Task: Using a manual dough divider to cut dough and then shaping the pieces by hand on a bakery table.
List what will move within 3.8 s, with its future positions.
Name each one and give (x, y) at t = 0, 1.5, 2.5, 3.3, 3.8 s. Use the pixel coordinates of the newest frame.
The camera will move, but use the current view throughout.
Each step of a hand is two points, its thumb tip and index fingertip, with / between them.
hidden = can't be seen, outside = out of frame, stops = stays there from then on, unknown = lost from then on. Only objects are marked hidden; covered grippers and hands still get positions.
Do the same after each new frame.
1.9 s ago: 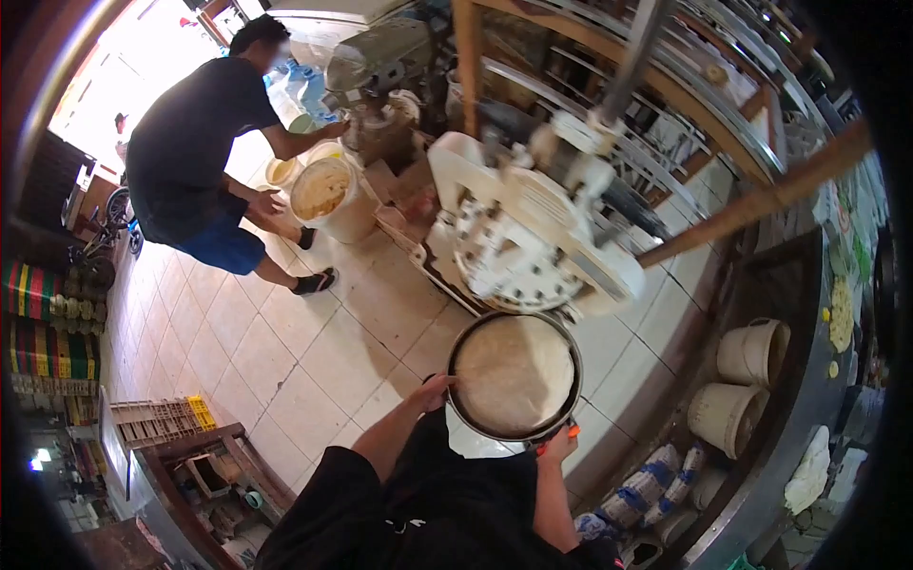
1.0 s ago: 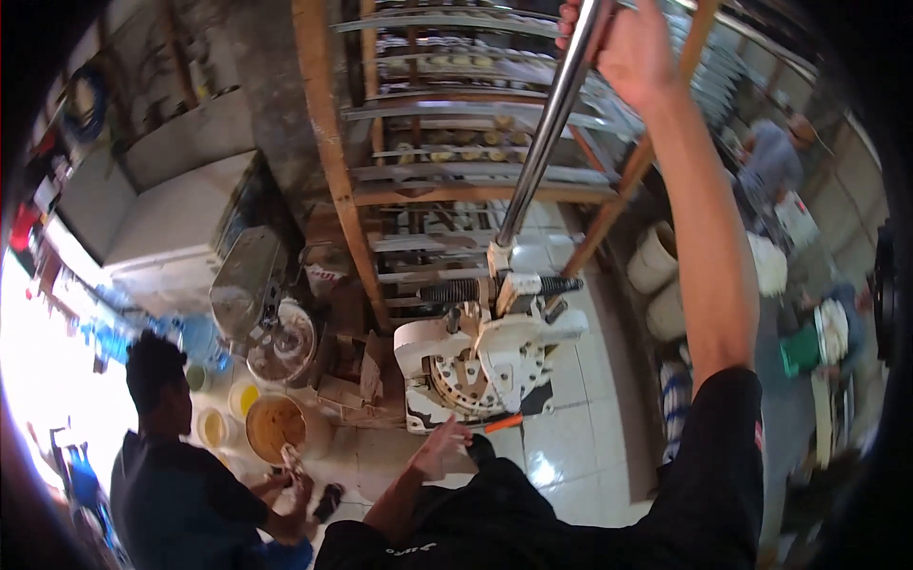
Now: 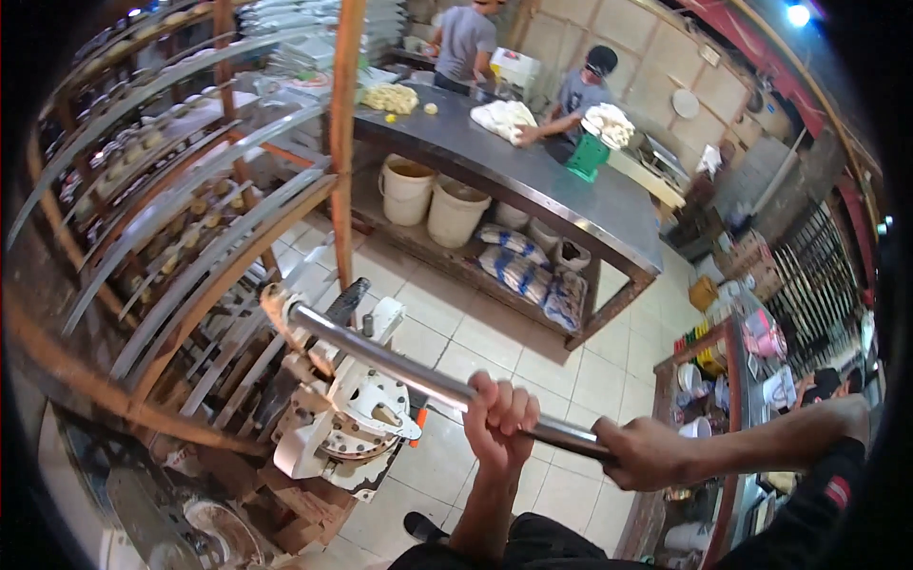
round metal pan with orange handle: (359, 445) (359, 445) (359, 445) (359, 445) (377, 433)
steel lever of the dough divider: (449, 390) (356, 416) (193, 199) (141, 180) (272, 262)
left hand: (486, 386)/(486, 407) (473, 461)/(479, 470) (196, 32)/(172, 51) (137, 54)/(85, 81) (397, 533)/(394, 529)
right hand: (606, 469)/(606, 442) (476, 495)/(474, 492) outside (454, 467)/(455, 464) (404, 413)/(407, 416)

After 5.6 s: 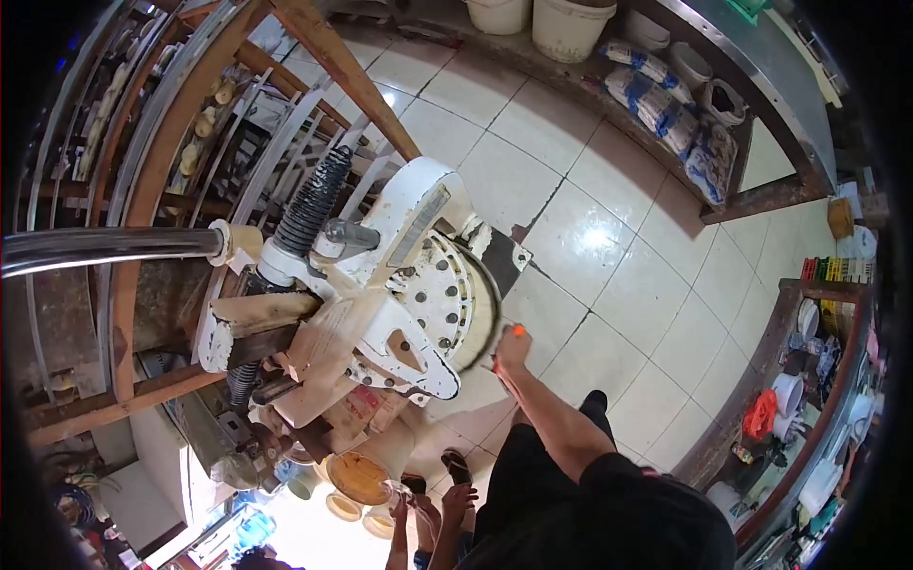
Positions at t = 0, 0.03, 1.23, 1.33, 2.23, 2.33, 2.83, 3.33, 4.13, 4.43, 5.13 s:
round metal pan with orange handle: (459, 313) (465, 307) (591, 341) (612, 322) hidden hidden hidden (806, 84) (752, 56) (649, 1) outside
round slab of dough: (479, 316) (482, 310) (596, 339) (620, 318) (832, 95) (827, 84) (804, 80) stops
left hand: (468, 481)/(473, 480) (469, 480)/(474, 479) (557, 365)/(560, 357) (587, 338)/(588, 331) (795, 95)/(791, 115) (781, 77)/(780, 92) (744, 50)/(749, 60) (726, 29)/(725, 38) outside/(694, 6) outside outside
right hand: (506, 326)/(503, 333) (509, 319)/(505, 326) (676, 332)/(675, 339) (698, 319)/(698, 328) unknown

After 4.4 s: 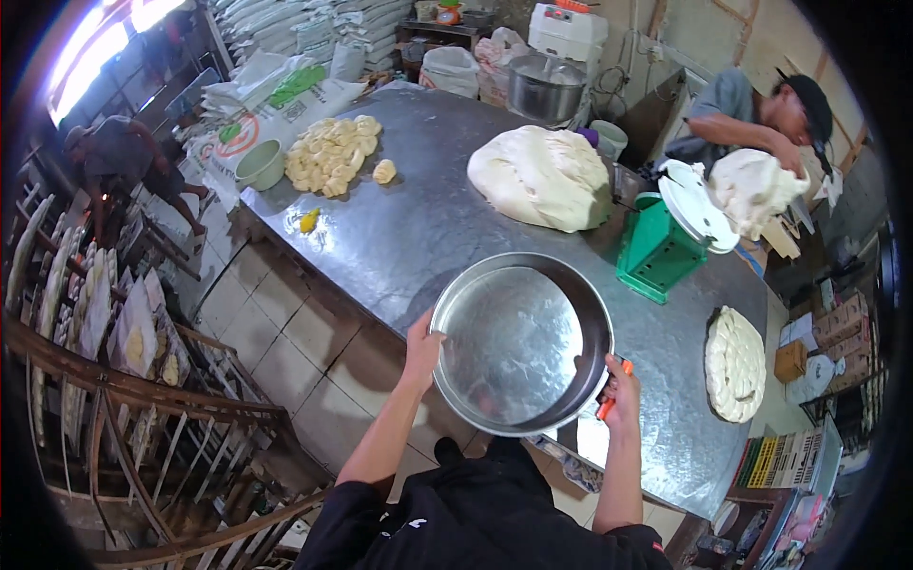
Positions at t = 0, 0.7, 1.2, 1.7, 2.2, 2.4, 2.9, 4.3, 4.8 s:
round metal pan with orange handle: (521, 343) (445, 271) (458, 263) (454, 261) (452, 261) (458, 267) (450, 270) (463, 273) (467, 289)
small dab of yellow margarine: hidden hidden (323, 229) (365, 215) (370, 231) (389, 219) (464, 177) hidden hidden
left hand: (447, 337)/(449, 311) (396, 258)/(396, 245) (428, 267)/(420, 247) (419, 264)/(416, 247) (413, 260)/(407, 246) (419, 282)/(416, 260) (405, 263)/(404, 245) (419, 252)/(425, 241) (428, 240)/(434, 228)
right hand: (612, 357)/(615, 370) (491, 245)/(492, 233) (336, 228)/(325, 219) (377, 214)/(370, 211) (372, 214)/(373, 212) (385, 250)/(388, 248) (471, 197)/(481, 180) (470, 286)/(491, 256) (455, 317)/(490, 309)

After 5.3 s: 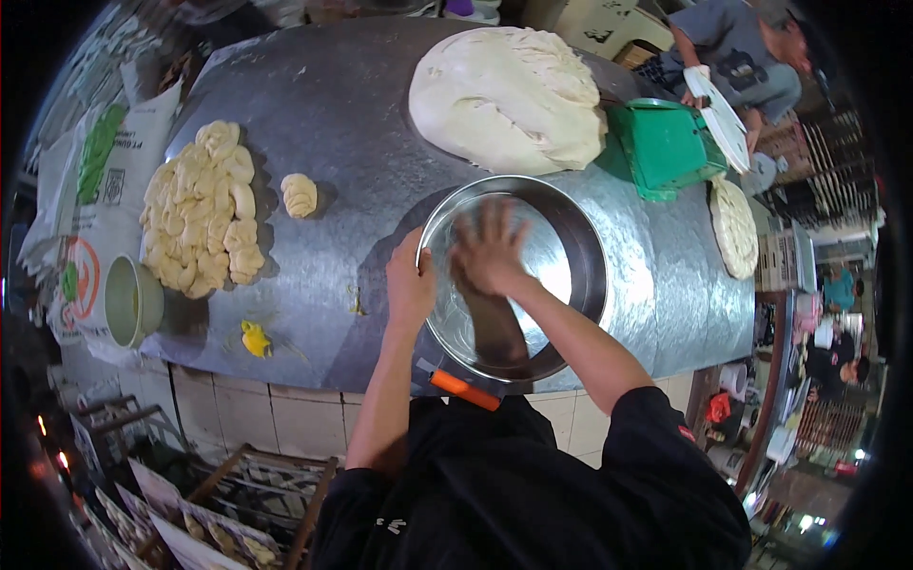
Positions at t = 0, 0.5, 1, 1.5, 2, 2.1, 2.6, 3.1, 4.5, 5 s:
round metal pan with orange handle: (512, 279) (503, 280) (518, 269) (491, 263) (501, 263) (493, 258) (526, 260) (499, 269) (751, 303) (751, 303)
smooth ball of dough: hidden hidden hidden hidden hidden hidden (793, 178) (793, 178) (716, 319) (735, 320)
left hand: (425, 252)/(424, 233) (419, 250)/(414, 237) (388, 278)/(387, 269) (406, 240)/(403, 217) (405, 247)/(404, 238) (397, 253)/(394, 243) (357, 265)/(342, 256) (338, 298)/(313, 296) unknown
right hand: (457, 252)/(465, 215) (466, 261)/(454, 229) (503, 263)/(520, 224) (530, 286)/(546, 255) (574, 156)/(506, 155) (612, 187)/(553, 169) (682, 310)/(695, 294) (718, 309)/(729, 292) (731, 298)/(724, 294) (733, 328)/(739, 313)

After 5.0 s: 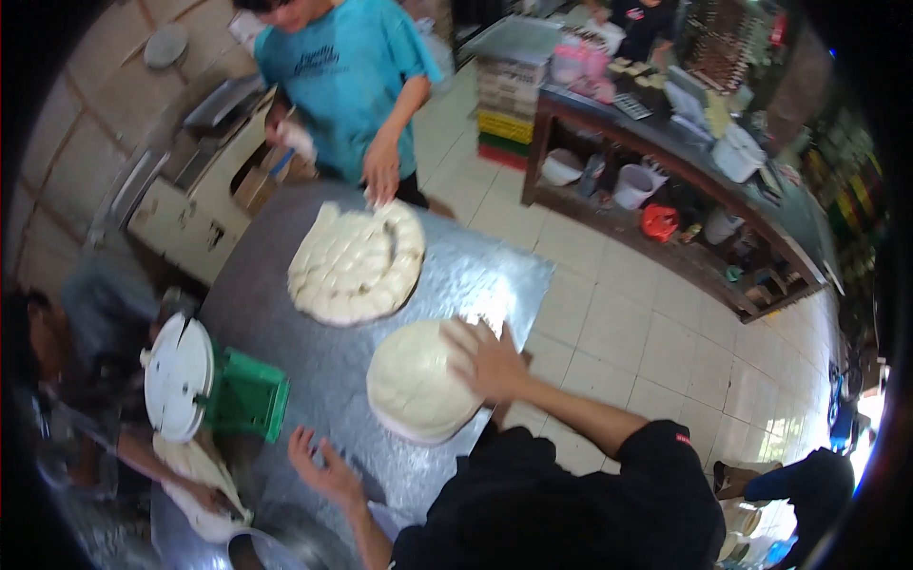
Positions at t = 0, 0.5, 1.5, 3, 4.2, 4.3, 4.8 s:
smooth ball of dough: (425, 379) (435, 384) (372, 390) outside outside outside (285, 567)
left hand: (323, 440)/(306, 430) (400, 328)/(397, 319) (335, 362)/(340, 358) outside (260, 541)/(253, 530) (262, 549)/(254, 537) (272, 559)/(262, 548)
right hand: (446, 371)/(440, 336) (478, 453)/(459, 419) (415, 372)/(443, 333) outside/(251, 568) (280, 564)/(257, 554) outside/(267, 565) (263, 558)/(252, 543)

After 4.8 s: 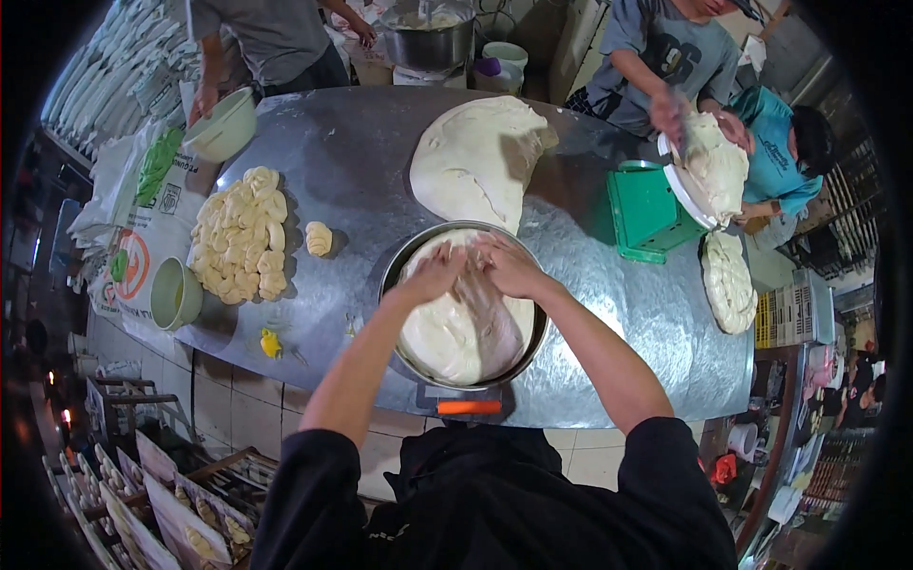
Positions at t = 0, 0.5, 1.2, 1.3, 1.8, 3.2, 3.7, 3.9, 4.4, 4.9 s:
round metal pan with orange handle: (464, 306) (464, 306) (462, 321) (471, 314) (523, 401) outside outside outside stops
smooth ball of dough: (464, 309) (456, 310) (460, 316) (470, 311) (516, 383) outside outside hidden hidden hidden
left hand: (470, 291)/(461, 269) (459, 249)/(446, 245) (400, 309)/(390, 292) (395, 325)/(383, 310) (476, 443)/(448, 431) outside outside outside outside unknown
right hand: (474, 282)/(469, 257) (456, 303)/(467, 264) (537, 303)/(536, 288) (557, 308)/(560, 289) (600, 331)/(597, 335) (542, 561)/(542, 562) outside unknown

